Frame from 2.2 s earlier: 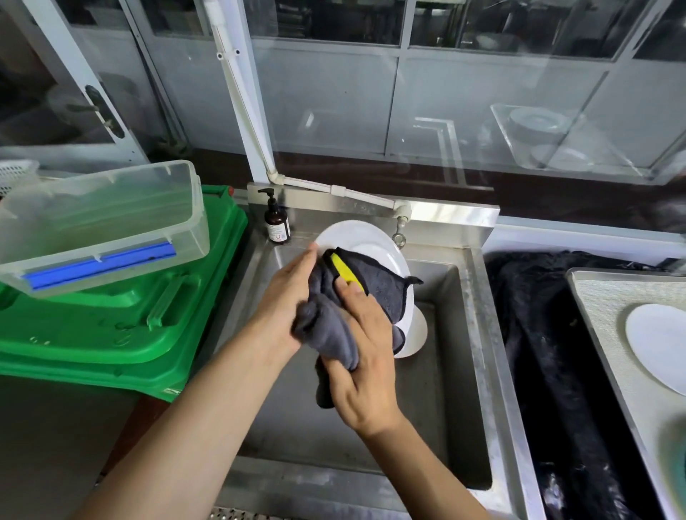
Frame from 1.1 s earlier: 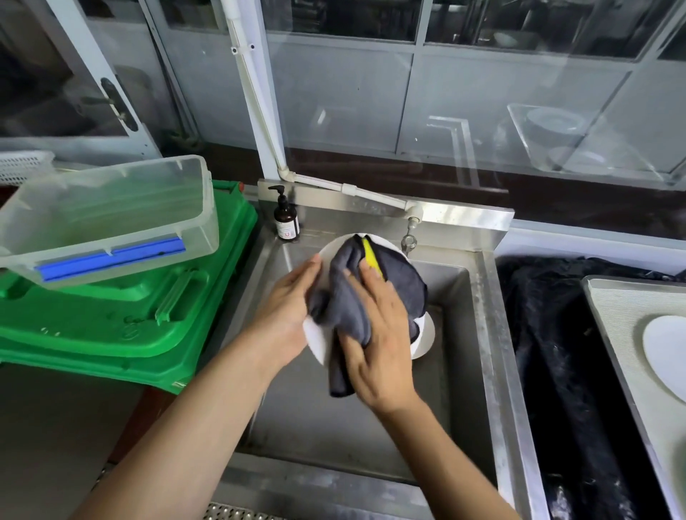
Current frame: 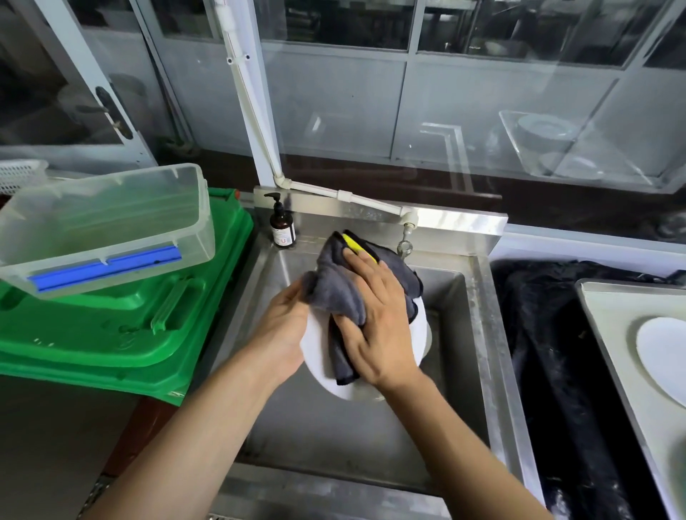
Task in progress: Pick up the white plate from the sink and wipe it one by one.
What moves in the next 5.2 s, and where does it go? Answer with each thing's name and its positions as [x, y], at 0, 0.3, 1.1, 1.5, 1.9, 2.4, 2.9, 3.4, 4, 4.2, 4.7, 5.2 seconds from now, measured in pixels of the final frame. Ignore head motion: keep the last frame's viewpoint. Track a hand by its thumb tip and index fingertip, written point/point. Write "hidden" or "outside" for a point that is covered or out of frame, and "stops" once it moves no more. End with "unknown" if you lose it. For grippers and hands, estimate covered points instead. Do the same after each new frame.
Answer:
white plate: [362, 327] [351, 312] [351, 287] [377, 328] [394, 364] [404, 364] [390, 367] [397, 364] [479, 364] [529, 369] [645, 387] [666, 370]
gray cloth with yellow stripe: [359, 287] [394, 285] [373, 353] [439, 345] [505, 382] [516, 412] [503, 420] stops
left hand: [318, 279]/[332, 279] [304, 266]/[309, 267] [299, 257]/[313, 258] [343, 286]/[351, 287] [375, 318]/[383, 319] [404, 327]/[404, 345] [436, 386]/[443, 372] [363, 347]/[362, 323] [452, 332]/[447, 319] [511, 338]/[509, 328] [645, 354]/[641, 343] [665, 350]/[660, 339]
right hand: [342, 300]/[339, 260] [401, 282]/[401, 259] [366, 379]/[366, 338] [450, 357]/[454, 333] [503, 396]/[519, 374] [479, 383]/[481, 371] [449, 362]/[442, 376] [460, 381]/[452, 373] [570, 381]/[568, 379] [627, 388]/[627, 383] outside outside

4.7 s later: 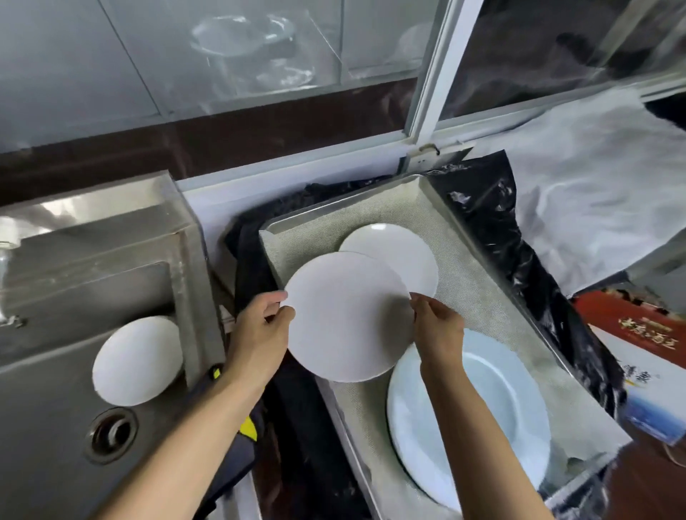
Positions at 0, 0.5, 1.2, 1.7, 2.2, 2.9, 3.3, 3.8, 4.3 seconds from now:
white plate: [347, 316] [384, 277] [389, 266] stops
white plate: [138, 360] [138, 360] [138, 360] [138, 360] [138, 360] [138, 360] [138, 360] [136, 362] [116, 373]
left hand: [291, 308]/[291, 293] [345, 274]/[344, 261] [347, 281]/[346, 266] [242, 328]/[250, 304] [48, 431]/[67, 407] [30, 459]/[40, 438] [77, 408]/[83, 388] [97, 389]/[97, 371] [75, 407]/[66, 385]
right hand: [415, 302]/[407, 294] [441, 268]/[435, 274] [418, 269]/[416, 257] [312, 302]/[303, 289] [141, 392]/[136, 377] [114, 420]/[108, 410] [164, 368]/[165, 352] [183, 353]/[182, 341] [169, 363]/[171, 349]

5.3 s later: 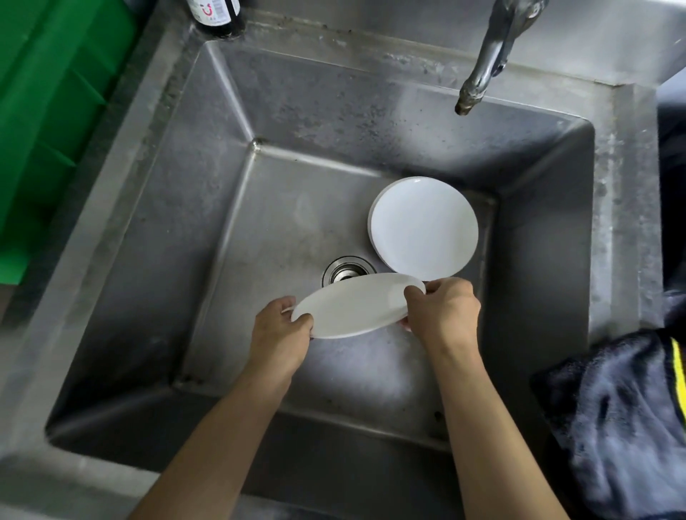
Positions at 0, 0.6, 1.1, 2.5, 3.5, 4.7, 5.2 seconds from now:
white plate: [358, 305] [356, 278] [409, 295] [491, 499] [332, 346] [389, 391] hidden
left hand: [305, 323]/[296, 303] [280, 266]/[303, 263] [329, 251]/[338, 254] [299, 243]/[359, 281] unknown
right hand: [415, 297]/[415, 304] [415, 321]/[431, 304] [550, 370]/[556, 338] [523, 444]/[635, 257] unknown

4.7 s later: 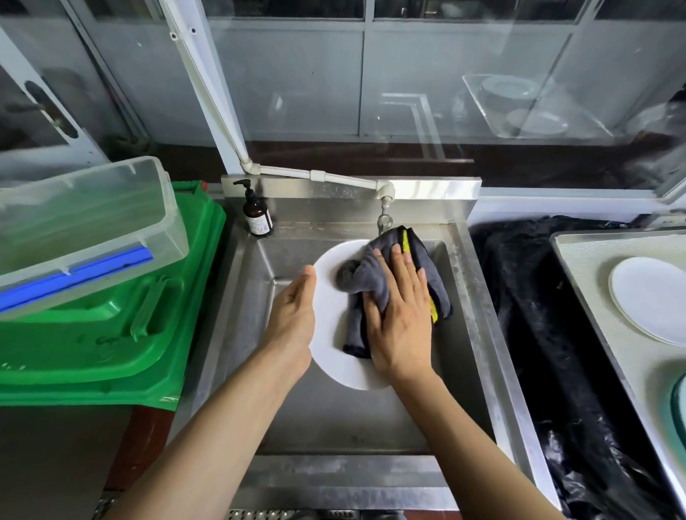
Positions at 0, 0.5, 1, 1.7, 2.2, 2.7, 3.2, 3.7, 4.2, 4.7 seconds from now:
white plate: [362, 315] [363, 312] [365, 303] [346, 289] [353, 290] [376, 314] [350, 286] [357, 280] [361, 282] [370, 287]
gray cloth with yellow stripe: [390, 287] [392, 288] [369, 299] [385, 317] [383, 336] [385, 269] [360, 316] [411, 290] [432, 288] [425, 258]
left hand: [311, 265]/[322, 273] [312, 264]/[330, 279] [309, 258]/[325, 274] [287, 248]/[293, 253] [291, 249]/[297, 254] [320, 257]/[335, 263] [289, 247]/[299, 257] [290, 249]/[300, 259] [311, 244]/[325, 250] [327, 240]/[345, 242]
right hand: [374, 288]/[385, 253] [363, 289]/[374, 255] [343, 306]/[350, 267] [368, 313]/[374, 279] [365, 347]/[368, 308] [354, 275]/[361, 236] [340, 341]/[333, 304] [398, 278]/[393, 273] [419, 270]/[410, 269] [421, 251]/[430, 224]

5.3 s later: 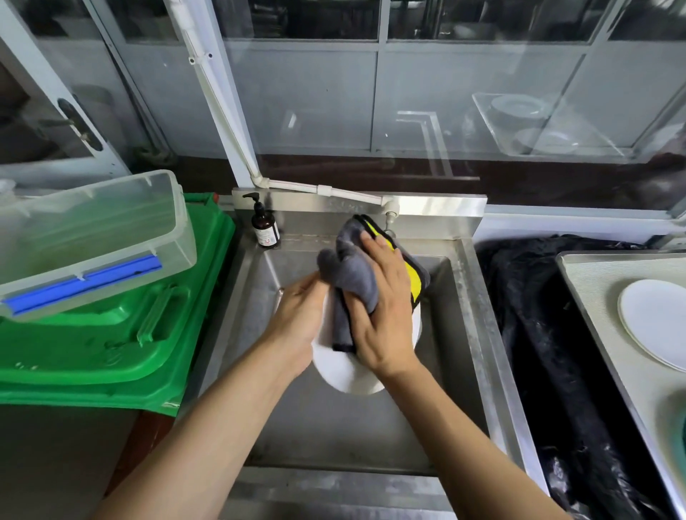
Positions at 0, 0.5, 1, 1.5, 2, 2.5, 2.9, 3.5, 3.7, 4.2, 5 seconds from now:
white plate: [364, 322] [351, 278] [351, 290] [356, 298] [354, 286] [355, 293] [345, 276] [352, 286] [376, 312] [405, 342] [445, 342]
gray cloth with yellow stripe: [370, 276] [349, 309] [399, 281] [369, 285] [373, 276] [379, 256] [370, 324] [404, 342] [453, 356] [498, 382] [488, 413]
left hand: [334, 270]/[349, 271] [308, 236]/[325, 256] [306, 245]/[322, 249] [316, 254]/[333, 262] [308, 244]/[327, 250] [308, 245]/[322, 253] [293, 243]/[313, 255] [307, 250]/[331, 251] [330, 271]/[350, 271] [374, 297]/[377, 310] [458, 364]/[457, 354]
right hand: [354, 280]/[360, 242] [327, 342]/[326, 297] [391, 279]/[411, 246] [350, 296]/[357, 251] [355, 283]/[366, 241] [387, 244]/[386, 220] [357, 333]/[367, 290] [410, 343]/[410, 317] [482, 331]/[473, 334] [476, 404]/[491, 374] [469, 326]/[466, 349]

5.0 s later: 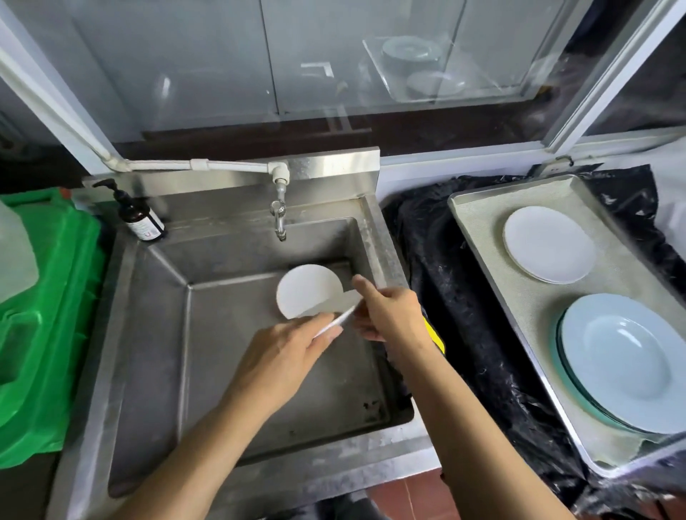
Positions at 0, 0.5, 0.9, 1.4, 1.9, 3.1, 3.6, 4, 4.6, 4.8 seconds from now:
white plate: [330, 311] [331, 325] [364, 302] [463, 282] [532, 256] [544, 245] [544, 245] [544, 245] [544, 245] hidden
left hand: [336, 332]/[339, 321] [313, 325]/[314, 306] [320, 286]/[317, 269] [440, 261]/[439, 249] [510, 238]/[512, 229] [528, 244]/[527, 235] [448, 268]/[454, 257] [344, 302]/[352, 292] [268, 326]/[276, 316] [266, 321]/[272, 312]
right hand: [357, 288]/[356, 312] [385, 320]/[378, 325] [428, 297]/[423, 293] [534, 271]/[535, 269] [594, 248]/[593, 243] [576, 246]/[567, 238] [490, 258]/[481, 250] [392, 294]/[384, 287] [327, 319]/[320, 313] [325, 310]/[319, 304]

